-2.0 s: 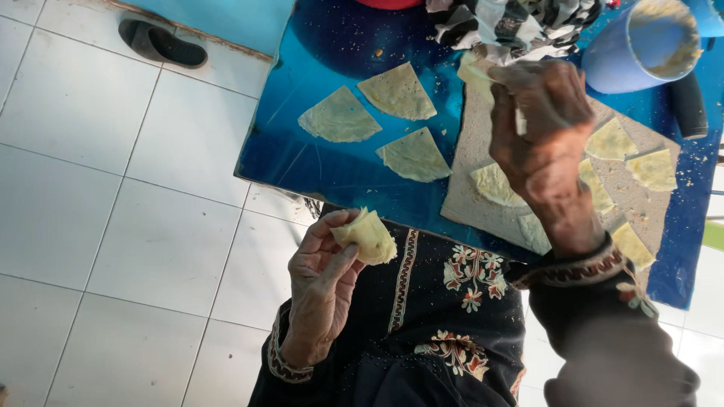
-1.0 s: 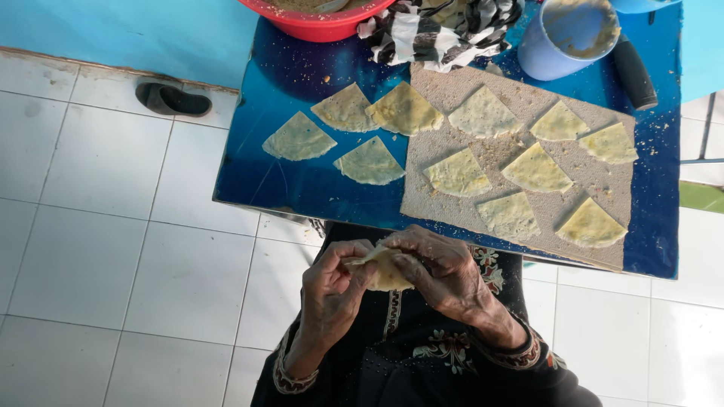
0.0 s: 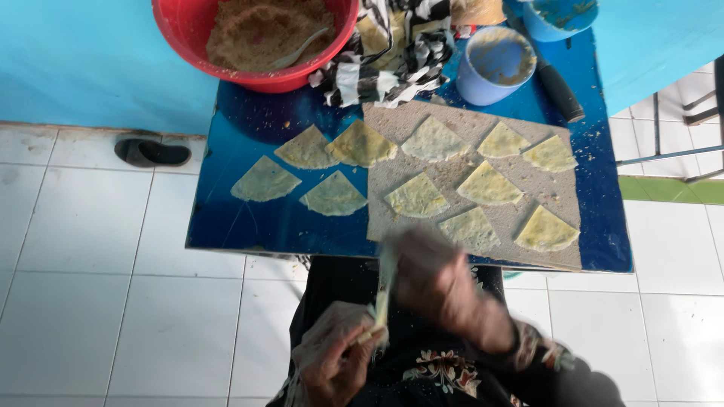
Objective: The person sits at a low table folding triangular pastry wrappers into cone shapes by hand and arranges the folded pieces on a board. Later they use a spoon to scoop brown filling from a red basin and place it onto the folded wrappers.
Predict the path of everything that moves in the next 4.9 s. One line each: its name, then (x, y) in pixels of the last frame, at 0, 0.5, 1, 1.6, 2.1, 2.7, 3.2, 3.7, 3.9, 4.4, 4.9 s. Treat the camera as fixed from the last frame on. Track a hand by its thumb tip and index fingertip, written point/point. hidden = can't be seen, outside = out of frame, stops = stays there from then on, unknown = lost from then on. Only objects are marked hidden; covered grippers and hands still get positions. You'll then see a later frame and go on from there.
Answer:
small stack of pastry wrappers: (380, 308) (367, 273) (372, 177) outside hidden hidden hidden hidden hidden hidden hidden
black and white striped plastic bag: (387, 52) (387, 52) (387, 52) (387, 52) (394, 59) (399, 35) (396, 28) (392, 20) (382, 9) stops
left hand: (373, 326)/(364, 316) (368, 283)/(349, 267) (360, 205)/(350, 195) (332, 124)/(315, 90) (266, 101)/(236, 84) (274, 106)/(247, 87) (267, 103)/(244, 88) (270, 105)/(246, 87) (273, 106)/(248, 92) (271, 117)/(246, 102) (294, 197)/(274, 177)
right hand: (401, 248)/(392, 244) (375, 291)/(362, 260) (396, 178)/(373, 156) (418, 17)/(415, 11) (393, 8)/outside (435, 40)/(434, 32) unknown

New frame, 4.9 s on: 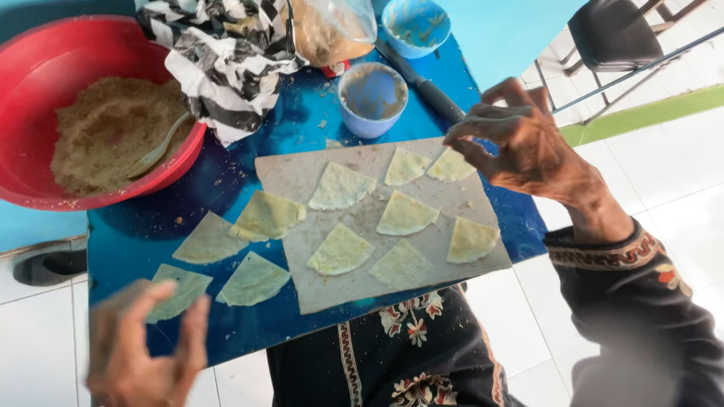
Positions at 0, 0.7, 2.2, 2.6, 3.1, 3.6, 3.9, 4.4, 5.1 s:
left hand: (200, 298)/(167, 290) (353, 176)/(337, 120) (349, 232)/(347, 191) (338, 306)/(315, 265) (450, 223)/(443, 177) (453, 217)/(437, 177) (460, 220)/(439, 174) (457, 221)/(439, 177) (461, 268)/(452, 244)
right hand: (461, 152)/(460, 141) (374, 141)/(374, 124) (445, 212)/(445, 190) (510, 240)/(508, 229) (451, 157)/(455, 151) (466, 165)/(466, 159) (460, 161)/(452, 155) (461, 170)/(461, 164) (470, 247)/(457, 228)

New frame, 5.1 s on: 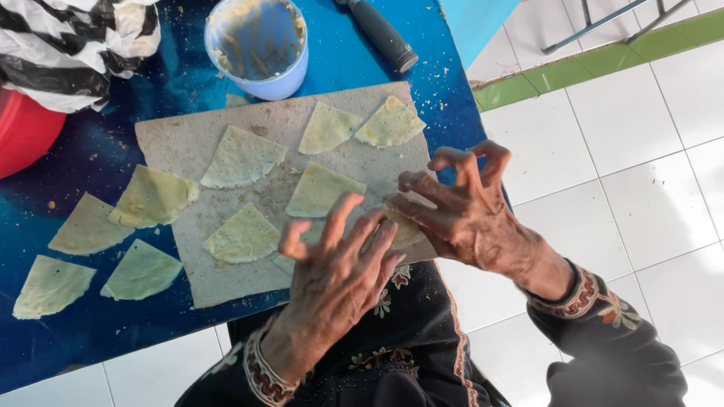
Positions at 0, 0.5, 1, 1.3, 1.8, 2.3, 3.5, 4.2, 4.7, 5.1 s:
left hand: (397, 250)/(388, 222) (396, 261)/(379, 233) (395, 265)/(383, 227) (390, 283)/(372, 229) (336, 246)/(301, 211) (334, 245)/(309, 205) (283, 261)/(254, 213) (277, 254)/(248, 209) (272, 254)/(241, 212) (258, 246)/(225, 204)
right hand: (411, 225)/(393, 202) (440, 211)/(414, 192) (449, 197)/(433, 191) (373, 193)/(333, 176) (346, 187)/(319, 172) (338, 94)/(309, 59) (286, 88)/(281, 61) (290, 99)/(273, 70) (286, 99)/(264, 57) (286, 98)/(278, 66)

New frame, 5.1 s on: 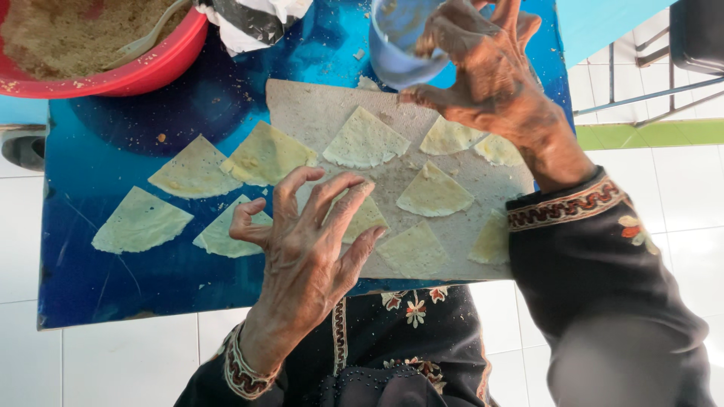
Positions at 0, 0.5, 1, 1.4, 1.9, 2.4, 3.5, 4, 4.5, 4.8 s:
periwinkle plastic cup of paste: (408, 38) (408, 38) (408, 38) (408, 38) (408, 38) (408, 38) (408, 38) (408, 38) (400, 108) (377, 239)
left hand: (383, 234)/(368, 185) (364, 191)/(348, 145) (380, 193)/(353, 152) (382, 192)/(351, 156) (379, 192)/(352, 154) (384, 150)/(377, 75) (373, 200)/(344, 161) (377, 198)/(347, 148) (384, 223)/(299, 118) (389, 282)/(377, 250)
right hand: (417, 98)/(428, 67) (415, 104)/(438, 63) (418, 88)/(411, 71) (418, 97)/(431, 72) (407, 93)/(408, 53) (404, 102)/(411, 68) (406, 138)/(363, 115) (433, 84)/(429, 50) (445, 196)/(431, 174) (420, 293)/(398, 277)

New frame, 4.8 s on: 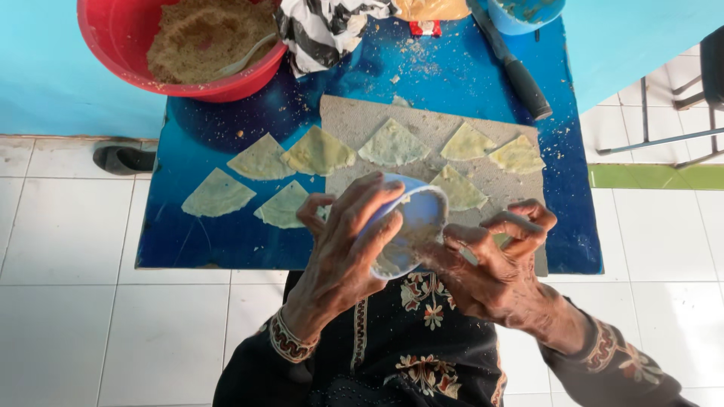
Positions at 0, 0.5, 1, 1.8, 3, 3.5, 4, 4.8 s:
periwinkle plastic cup of paste: (402, 226) (380, 242) (370, 266) (370, 298) (375, 290) (383, 281) (134, 263) (149, 144)
left hand: (409, 262)/(401, 216) (391, 263)/(378, 263) (386, 293)/(342, 244) (386, 341)/(300, 250) (395, 304)/(370, 287) (406, 310)/(364, 259) (215, 258)/(65, 267) (190, 193)/(89, 184)
right hand: (436, 273)/(417, 252) (408, 292)/(384, 267) (409, 329)/(406, 316) (501, 154)/(476, 136) (423, 327)/(387, 303) (431, 322)/(416, 323) (377, 234)/(354, 213) (262, 182)/(217, 173)

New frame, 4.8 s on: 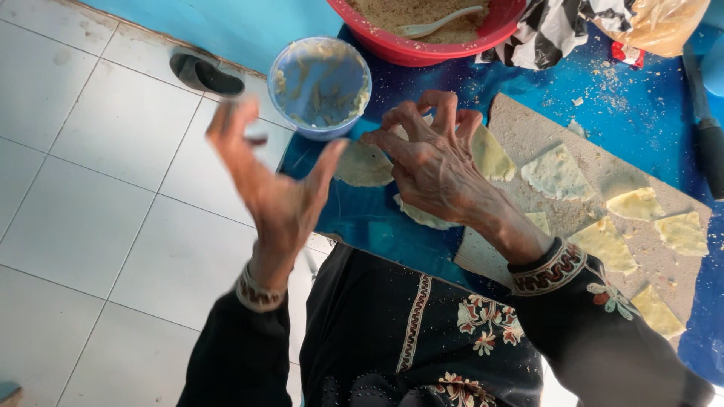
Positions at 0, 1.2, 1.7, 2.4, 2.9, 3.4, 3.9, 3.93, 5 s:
periwinkle plastic cup of paste: (320, 88) (320, 88) (320, 88) (322, 88) (349, 110) (348, 116) (332, 84) stops
left hand: (343, 155)/(261, 113) (414, 196)/(395, 150) (424, 183)/(400, 148) (370, 135)/(245, 47) (363, 142)/(338, 96) (375, 157)/(336, 99) (372, 139)/(278, 47) (371, 139)/(274, 44) (434, 235)/(423, 187)
right hand: (404, 166)/(368, 142) (466, 148)/(425, 123) (466, 141)/(439, 130) (397, 142)/(373, 119) (387, 160)/(348, 125) (378, 174)/(354, 160) (465, 208)/(451, 190) (468, 205)/(451, 186) (529, 171)/(503, 150)

